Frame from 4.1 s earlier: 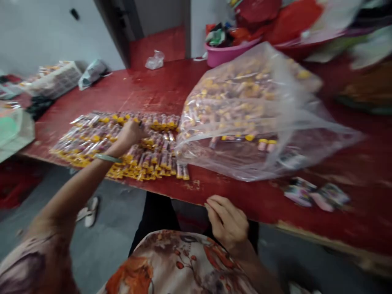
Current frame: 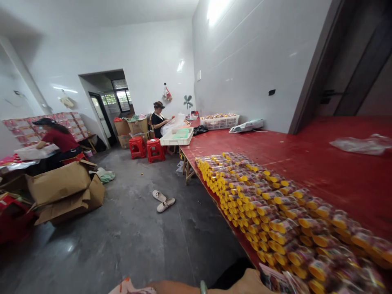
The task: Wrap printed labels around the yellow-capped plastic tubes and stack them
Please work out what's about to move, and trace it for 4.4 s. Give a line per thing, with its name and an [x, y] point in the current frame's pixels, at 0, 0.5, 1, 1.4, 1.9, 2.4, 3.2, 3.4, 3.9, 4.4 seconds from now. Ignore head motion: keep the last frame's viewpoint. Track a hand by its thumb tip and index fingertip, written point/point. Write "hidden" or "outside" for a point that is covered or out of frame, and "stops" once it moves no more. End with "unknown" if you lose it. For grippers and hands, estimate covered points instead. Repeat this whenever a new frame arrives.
stack of printed labels: hidden [277, 289] [279, 280] outside outside hidden hidden outside hidden outside

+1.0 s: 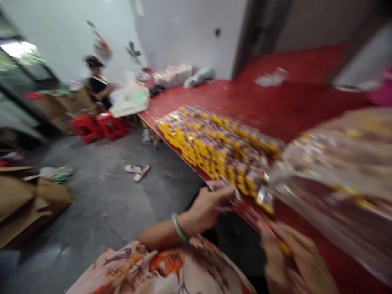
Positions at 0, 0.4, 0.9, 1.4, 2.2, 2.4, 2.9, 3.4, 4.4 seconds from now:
stack of printed labels: [219, 189] [252, 203] [278, 217] [338, 242] [336, 244] [329, 236] [332, 245] [293, 224] [277, 207]
yellow-capped plastic tube: hidden [304, 251] [348, 290] outside outside [383, 280] [377, 269] [323, 237] hidden
left hand: [237, 192]/[234, 194] [272, 204]/[265, 204] [310, 229]/[294, 225] [380, 265]/[354, 252] [383, 264]/[360, 258] [379, 266]/[357, 257] [377, 283]/[364, 274] [327, 248]/[309, 246] [297, 212]/[294, 212]

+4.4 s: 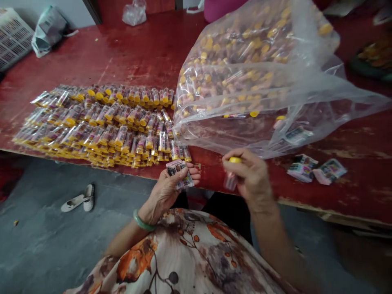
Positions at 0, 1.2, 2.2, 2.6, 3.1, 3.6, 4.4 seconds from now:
stack of printed labels: [179, 173] [198, 174] [192, 177] [194, 181] [174, 168] [130, 141] [196, 169]
yellow-capped plastic tube: [232, 173] [234, 198] [213, 182] [211, 181] [188, 164] [141, 140] hidden
left hand: [190, 169]/[191, 166] [212, 168]/[205, 166] [208, 176]/[204, 173] [213, 185]/[211, 179] [193, 169]/[191, 171] [148, 133]/[152, 138] [210, 166]/[208, 164]
right hand: [226, 158]/[226, 155] [230, 200]/[241, 193] [214, 202]/[223, 185] [203, 201]/[216, 171] [208, 186]/[215, 170] [235, 121]/[229, 119] [209, 175]/[208, 174]

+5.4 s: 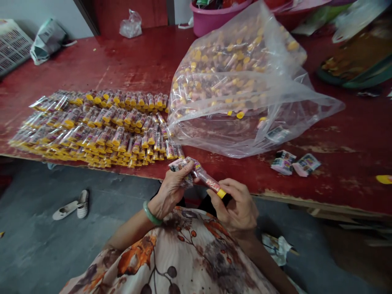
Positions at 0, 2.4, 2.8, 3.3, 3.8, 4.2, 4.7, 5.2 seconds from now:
stack of printed labels: [181, 168] [157, 139] [188, 153] [196, 158] [193, 159] [192, 162] [191, 161] [196, 169]
yellow-capped plastic tube: [211, 183] [162, 86] stops
yellow-capped plastic tube: hidden hidden [229, 143] [220, 175] [229, 181] [221, 179] [211, 170] [214, 172]
left hand: [194, 162]/[192, 164] [171, 132]/[169, 131] [200, 147]/[193, 145] [211, 158]/[204, 155] [206, 155]/[200, 155] [208, 155]/[202, 156] [206, 158]/[200, 161] [217, 178]/[214, 169]

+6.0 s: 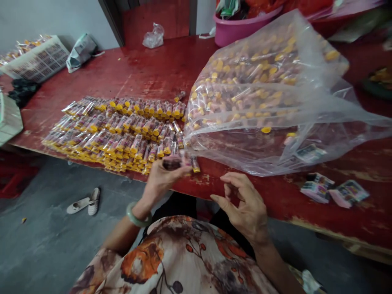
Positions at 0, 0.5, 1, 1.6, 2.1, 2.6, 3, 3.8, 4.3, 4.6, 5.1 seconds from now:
stack of printed labels: [172, 164] [129, 152] [195, 170] [210, 176] [213, 174] [212, 179] [208, 179] [202, 177] [206, 183] [206, 186] [157, 142]
yellow-capped plastic tube: [186, 163] [141, 147] hidden hidden hidden hidden hidden hidden hidden hidden hidden
yellow-capped plastic tube: hidden hidden [259, 150] [238, 197] [259, 201] [255, 204] [245, 201] [226, 197] [226, 190] [223, 188] [165, 142]
left hand: [190, 168]/[186, 167] [152, 144]/[152, 150] [211, 169]/[201, 165] [228, 176]/[222, 177] [227, 176]/[220, 171] [232, 176]/[222, 176] [227, 175]/[220, 176] [220, 177]/[213, 176] [229, 194]/[223, 187] [229, 199]/[223, 192] [171, 146]/[164, 148]
right hand: [215, 192]/[219, 181] [243, 119]/[242, 118] [258, 147]/[253, 138] [225, 185]/[226, 186] [264, 205]/[260, 192] [255, 210]/[262, 203] [240, 207]/[252, 202] [223, 200]/[228, 198] [224, 204]/[238, 187] [221, 200]/[229, 186] [250, 143]/[243, 138]

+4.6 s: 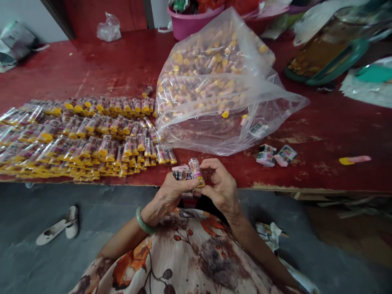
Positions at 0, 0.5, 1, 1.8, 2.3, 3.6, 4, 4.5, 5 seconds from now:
stack of printed labels: [181, 174] [128, 141] [153, 153] [194, 173] [192, 173] [194, 173] [193, 171] [191, 173] [180, 172]
yellow-capped plastic tube: [197, 172] [137, 140] hidden hidden hidden hidden hidden hidden hidden
yellow-capped plastic tube: hidden hidden [225, 116] [222, 186] [226, 189] [225, 191] [233, 192] [223, 190] [200, 179]
left hand: [202, 181]/[198, 176] [144, 143]/[137, 146] unknown
right hand: [196, 184]/[201, 169] [216, 129]/[210, 125] [221, 115]/[219, 109] [210, 170]/[208, 172] [220, 180]/[215, 173] [227, 195]/[221, 180] [229, 195]/[228, 185] [218, 193]/[220, 186] [204, 197]/[205, 179]

